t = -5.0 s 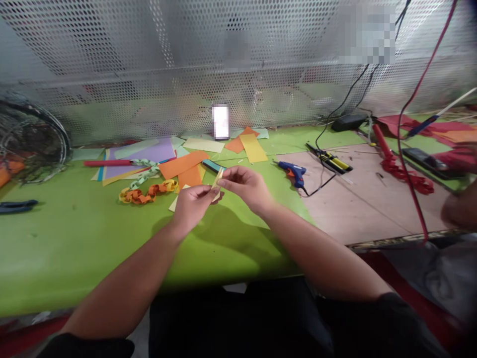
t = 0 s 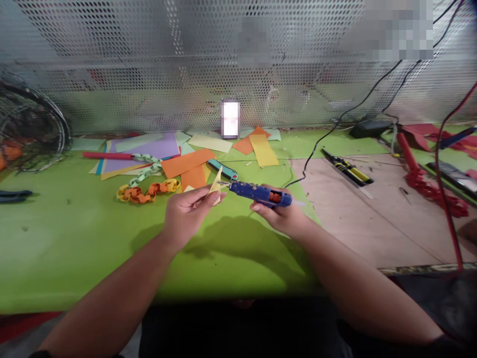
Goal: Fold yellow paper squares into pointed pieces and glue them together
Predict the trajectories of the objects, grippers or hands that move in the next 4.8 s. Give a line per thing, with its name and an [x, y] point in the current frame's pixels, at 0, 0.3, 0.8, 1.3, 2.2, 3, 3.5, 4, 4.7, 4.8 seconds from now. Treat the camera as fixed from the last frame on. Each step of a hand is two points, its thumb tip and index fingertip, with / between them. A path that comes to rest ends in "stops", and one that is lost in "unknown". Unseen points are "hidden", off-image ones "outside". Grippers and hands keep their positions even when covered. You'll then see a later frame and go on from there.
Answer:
folded pale yellow paper piece: [216, 185] [216, 185] [220, 191] [221, 195] [223, 196] [223, 200] [222, 200] [223, 202] [226, 204] [226, 206]
blue hot glue gun: [259, 194] [257, 194] [265, 195] [271, 190] [274, 190] [275, 193] [271, 200] [269, 202] [280, 203] [278, 200]
left hand: [219, 198]/[220, 190] [219, 197]/[220, 190] [223, 202]/[224, 192] [225, 207]/[227, 196] [224, 209]/[228, 199] [226, 214]/[229, 201] [224, 213]/[229, 201] [224, 215]/[228, 202] [226, 215]/[232, 206] [226, 216]/[234, 208]
right hand: [247, 208]/[258, 209] [247, 210]/[257, 209] [258, 206]/[253, 206] [265, 204]/[254, 202] [268, 205]/[254, 201] [269, 208]/[256, 205] [265, 212]/[266, 215] [263, 215]/[266, 214] [274, 217]/[268, 214] [272, 214]/[267, 214]

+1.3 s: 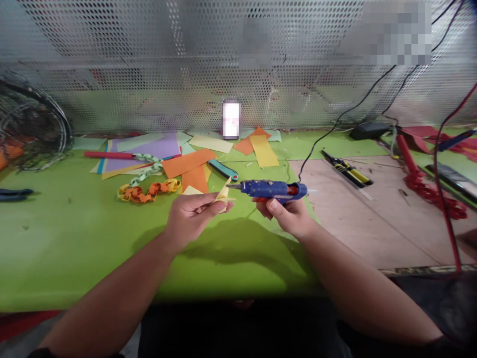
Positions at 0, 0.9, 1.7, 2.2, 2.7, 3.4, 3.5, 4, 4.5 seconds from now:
folded pale yellow paper piece: [222, 195] [224, 196] [224, 200] [223, 200] [224, 202] [226, 204] stops
blue hot glue gun: [271, 190] [275, 191] [276, 194] [272, 200] [270, 202] [280, 203] [278, 200] [278, 198] [280, 197]
left hand: [226, 207]/[228, 196] [225, 209]/[229, 199] [226, 214]/[230, 201] [225, 213]/[230, 201] [225, 215]/[229, 202] [226, 215]/[233, 205] [227, 216]/[234, 208] [228, 216]/[234, 207] [228, 219]/[235, 210]
right hand: [265, 204]/[255, 202] [269, 205]/[254, 202] [270, 208]/[256, 205] [265, 212]/[266, 215] [263, 215]/[266, 215] [274, 217]/[269, 214] [273, 214]/[267, 214] [271, 212]/[269, 212] [272, 212]/[273, 212]

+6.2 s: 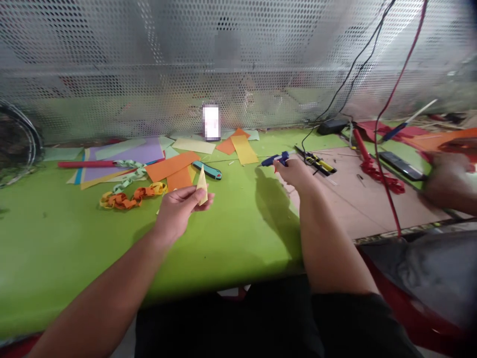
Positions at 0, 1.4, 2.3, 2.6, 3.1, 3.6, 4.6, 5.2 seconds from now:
folded pale yellow paper piece: [202, 186] [222, 197] [218, 194] [209, 189] [206, 202] [217, 205] [218, 206] [218, 191]
left hand: [206, 192]/[207, 187] [222, 205]/[224, 200] [221, 201]/[221, 200] [213, 194]/[214, 193] [208, 208]/[214, 210] [220, 210]/[224, 211] [221, 211]/[220, 208] [217, 204]/[214, 198]

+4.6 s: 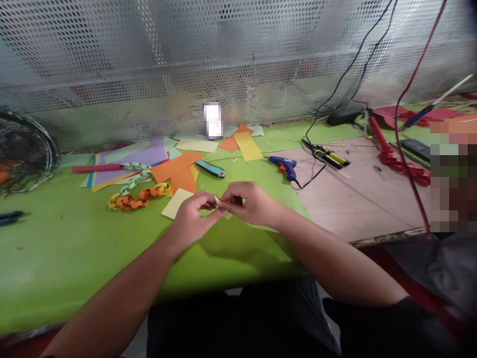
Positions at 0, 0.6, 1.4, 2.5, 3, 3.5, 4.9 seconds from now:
folded pale yellow paper piece: [220, 205] [219, 189] [213, 191] [210, 186] [207, 184] stops
blue hot glue gun: [285, 166] [285, 166] [285, 166] [285, 166] hidden hidden [239, 183]
left hand: [223, 210]/[223, 207] [218, 202]/[215, 197] [216, 201]/[214, 199] [208, 198]/[210, 192] [211, 194]/[208, 193] [208, 195]/[206, 189] [203, 193]/[203, 186]
right hand: [219, 204]/[225, 207] [224, 192]/[224, 181] [226, 198]/[218, 187] [222, 209]/[202, 204] [260, 169]/[253, 164] unknown

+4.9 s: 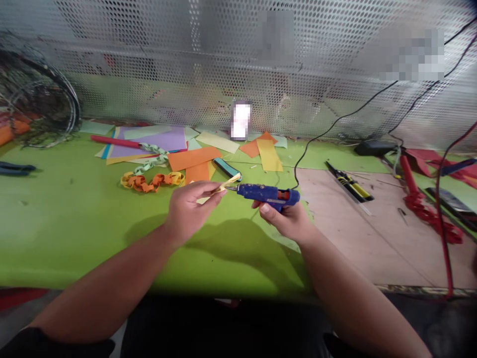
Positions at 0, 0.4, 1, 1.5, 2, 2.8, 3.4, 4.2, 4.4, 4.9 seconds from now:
right hand: [257, 206]/[255, 207] [257, 205]/[260, 213] [259, 206]/[259, 207] [263, 203]/[267, 207] [263, 203]/[268, 209] [258, 205]/[271, 211] [262, 200]/[270, 206] [256, 206]/[264, 202] [255, 206]/[267, 207] [253, 207]/[269, 213]

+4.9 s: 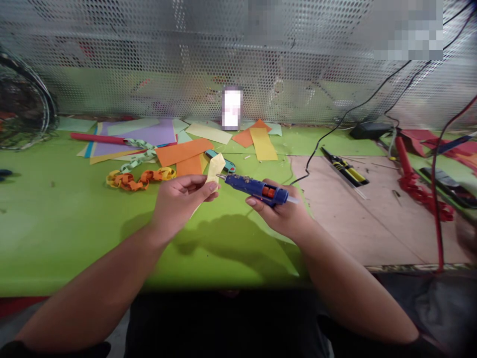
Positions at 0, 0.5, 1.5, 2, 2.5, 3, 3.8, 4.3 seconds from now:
folded pale yellow paper piece: [215, 172] [219, 177] [219, 178] [217, 178] [220, 181] [221, 181] [216, 177] [202, 171]
blue hot glue gun: [256, 189] [265, 182] [266, 183] [263, 186] [278, 182] [280, 182] [286, 169] [287, 145]
left hand: [218, 184]/[213, 179] [222, 190]/[216, 182] [222, 190]/[218, 183] [219, 189]/[216, 185] [222, 194]/[218, 189] [222, 195]/[218, 188] [218, 190]/[214, 187] [209, 174]/[202, 183]
right hand: [245, 199]/[263, 204] [251, 194]/[264, 198] [253, 193]/[262, 191] [251, 199]/[260, 196] [260, 193]/[262, 193] [262, 194]/[264, 193] [269, 181]/[268, 181] [281, 163]/[280, 166]

